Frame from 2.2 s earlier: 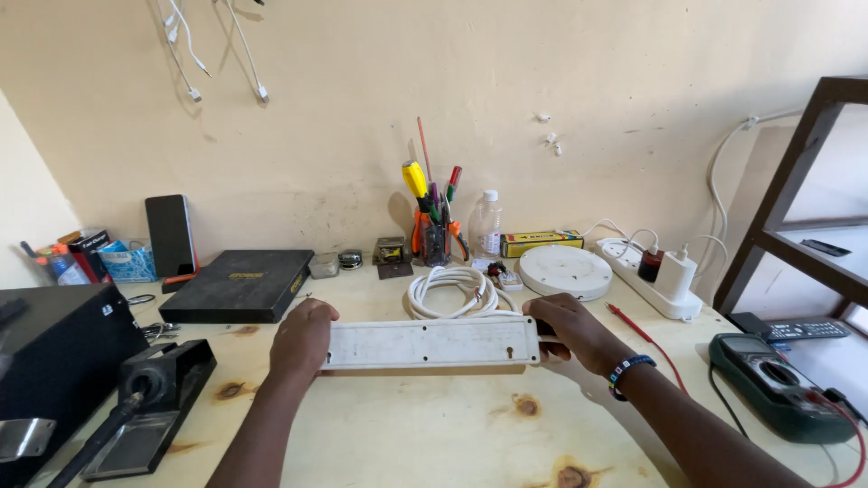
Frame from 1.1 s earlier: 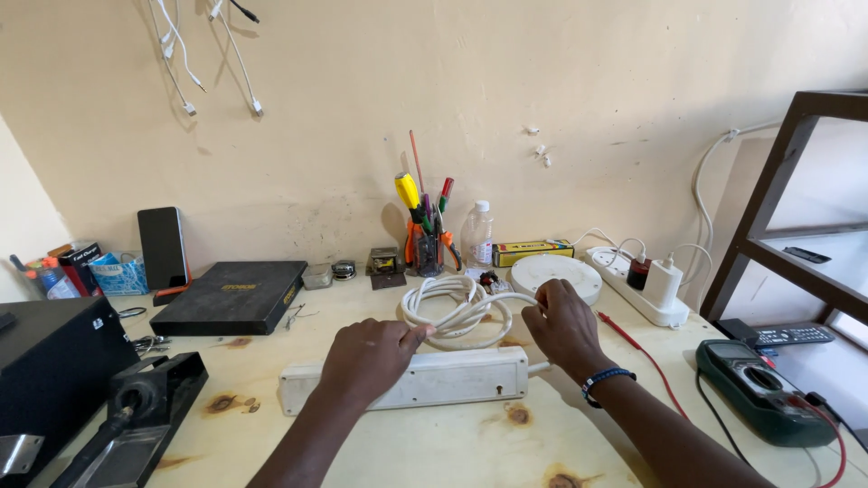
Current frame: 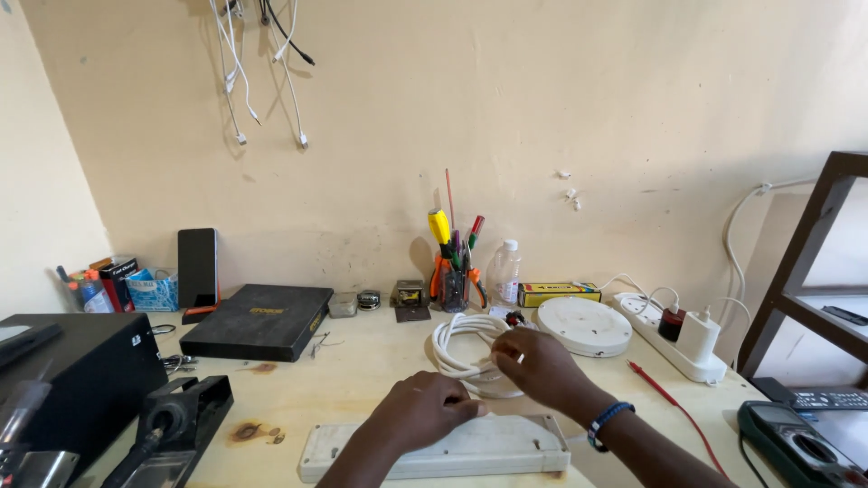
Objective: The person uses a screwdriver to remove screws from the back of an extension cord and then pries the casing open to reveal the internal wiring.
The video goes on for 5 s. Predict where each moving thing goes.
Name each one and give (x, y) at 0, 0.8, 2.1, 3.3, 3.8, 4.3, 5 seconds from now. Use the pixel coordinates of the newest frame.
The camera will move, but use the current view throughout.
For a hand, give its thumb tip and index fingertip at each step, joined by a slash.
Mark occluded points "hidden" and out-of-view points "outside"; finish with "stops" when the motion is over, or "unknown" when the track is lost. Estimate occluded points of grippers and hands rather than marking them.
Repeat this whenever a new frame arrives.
white power strip with cord: (434, 449) (433, 424) (428, 417) (417, 427) stops
red-handled screwdriver: (471, 245) (471, 241) (547, 318) (543, 320) (537, 316) (545, 323) (550, 328)
left hand: (486, 408)/(467, 418) (488, 411)/(462, 422) (501, 421)/(498, 395) (529, 426)/(525, 390) (537, 375)/(543, 374) (545, 384)/(548, 385) (552, 385)/(526, 386)
right hand: (494, 355)/(493, 359) (477, 218)/(471, 206) (551, 285)/(560, 255) (538, 296)/(528, 271) (537, 298)/(527, 283) (538, 293)/(525, 295) (523, 289)/(556, 285)

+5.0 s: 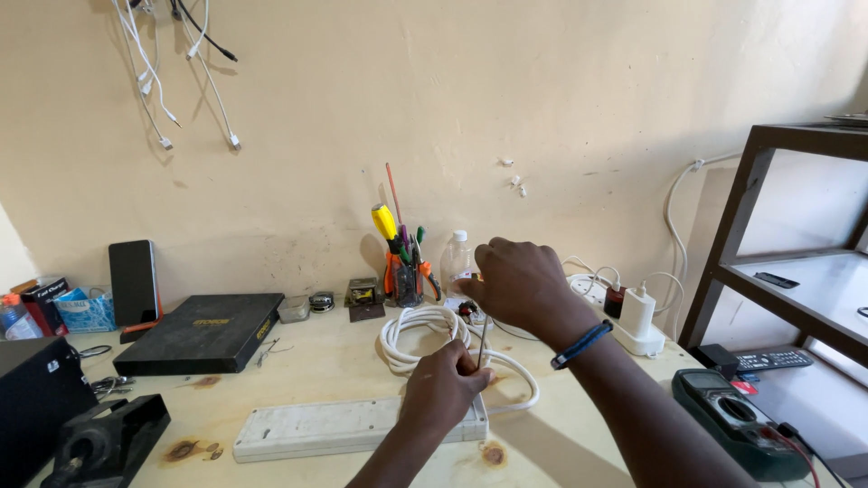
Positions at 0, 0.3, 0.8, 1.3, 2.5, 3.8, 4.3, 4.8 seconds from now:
left hand: (494, 375)/(468, 378) (480, 380)/(488, 375) (493, 383)/(475, 383) (498, 410)/(480, 395) (462, 383)/(474, 386) (465, 390)/(474, 387) (477, 396)/(480, 387) (466, 435)/(477, 384)
right hand: (457, 282)/(491, 275) (480, 278)/(460, 285) (501, 290)/(473, 290) (489, 297)/(473, 286) (505, 289)/(468, 287) (469, 281)/(461, 257) (475, 292)/(460, 266) (472, 308)/(469, 296)

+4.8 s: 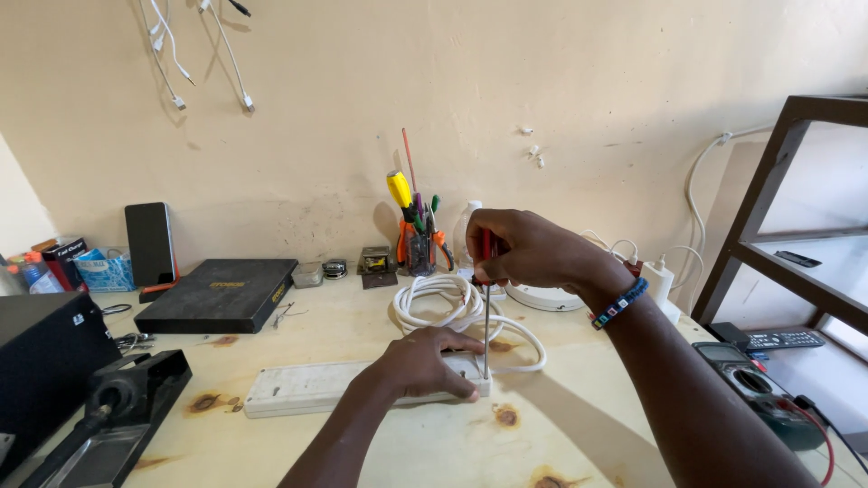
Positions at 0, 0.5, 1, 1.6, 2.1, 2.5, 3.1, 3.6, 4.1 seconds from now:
right hand: (484, 274)/(481, 263) (466, 254)/(462, 266) (459, 234)/(495, 250) (463, 245)/(480, 252) (467, 248)/(469, 251) (469, 237)/(503, 252) (469, 239)/(487, 255) (464, 245)/(505, 256) (470, 240)/(506, 251)

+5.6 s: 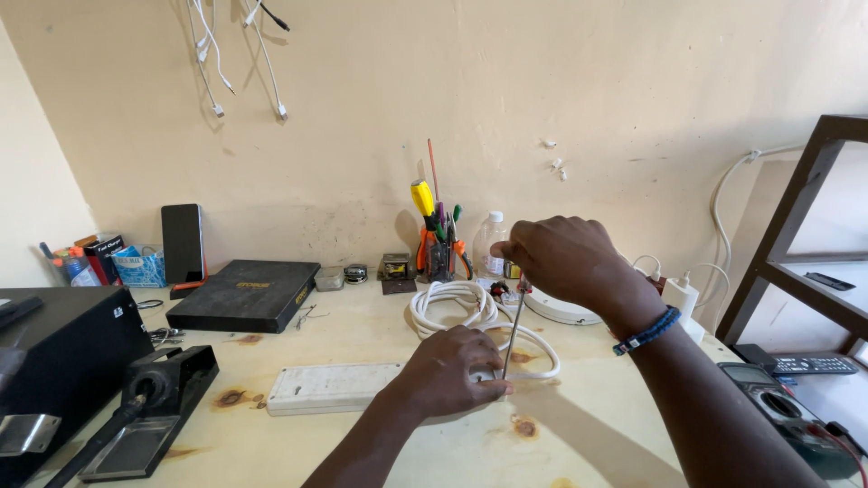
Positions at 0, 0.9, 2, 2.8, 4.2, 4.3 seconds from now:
red-handled screwdriver: (521, 300) (515, 302) (516, 297) (516, 297) (493, 284) (489, 284)
left hand: (509, 391)/(498, 374) (490, 368)/(498, 366) (480, 368)/(496, 370) (478, 367)/(496, 367) (417, 408)/(422, 357) (421, 407)/(430, 357)
right hand: (500, 246)/(534, 259) (487, 271)/(510, 262) (519, 263)/(494, 261) (508, 270)/(508, 262) (500, 254)/(491, 246) (499, 253)/(485, 241)

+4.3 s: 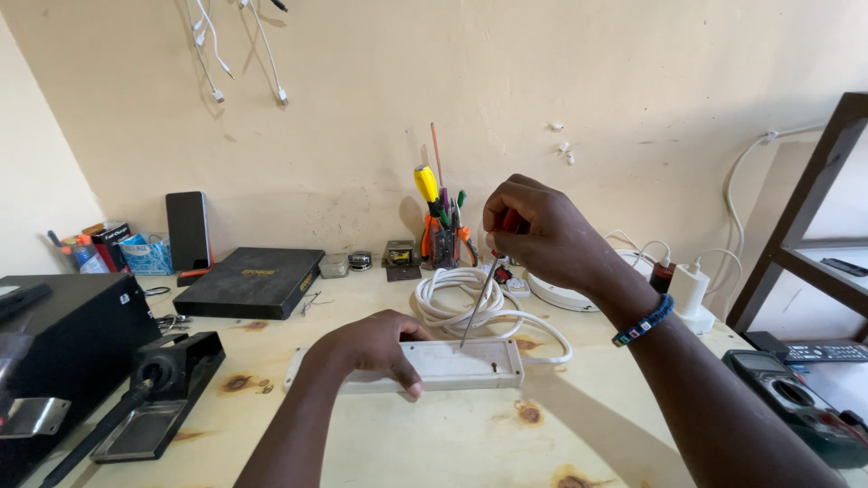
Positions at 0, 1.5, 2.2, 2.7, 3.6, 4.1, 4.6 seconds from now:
red-handled screwdriver: (491, 271) (415, 327) (421, 313) (414, 295) stops
left hand: (423, 395)/(432, 345) (419, 352)/(417, 333) (417, 362)/(433, 345) (413, 365)/(432, 344) (425, 343)/(425, 329) (422, 304)/(425, 301) (426, 284)/(420, 273)
right hand: (501, 240)/(487, 228) (411, 314)/(393, 330) (415, 294)/(394, 304) (394, 256)/(376, 257) (398, 244)/(390, 236) (400, 249)/(392, 244) (390, 240)/(383, 243)

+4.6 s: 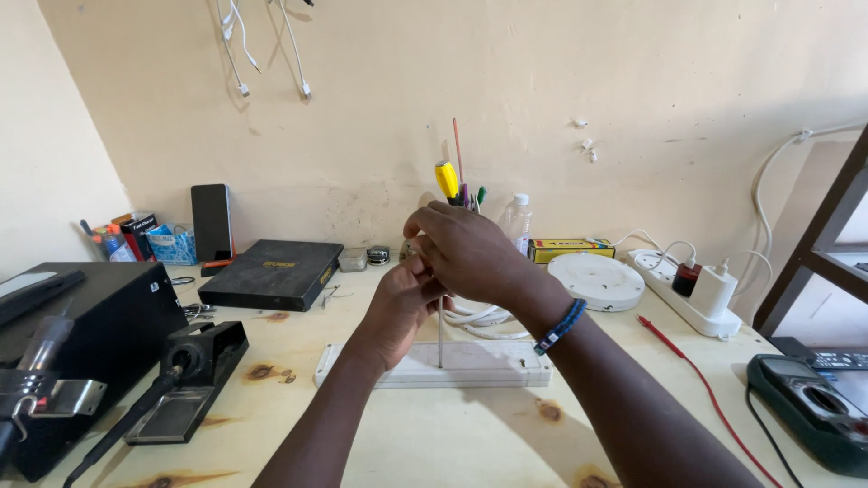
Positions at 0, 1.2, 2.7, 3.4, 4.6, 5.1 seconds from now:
white power strip with cord: (433, 365) (433, 365) (433, 365) (436, 364) (462, 365) (461, 366)
red-handled screwdriver: (439, 289) (443, 289) (446, 293) (443, 290) (401, 279) (375, 279)
left hand: (453, 282)/(448, 271) (454, 292)/(447, 272) (450, 287)/(440, 273) (433, 324)/(444, 321) (365, 278)/(407, 306) (356, 275)/(405, 303)
right hand: (420, 237)/(413, 240) (432, 261)/(416, 249) (444, 254)/(434, 238) (437, 274)/(419, 242) (406, 265)/(397, 243) (372, 263)/(364, 246)

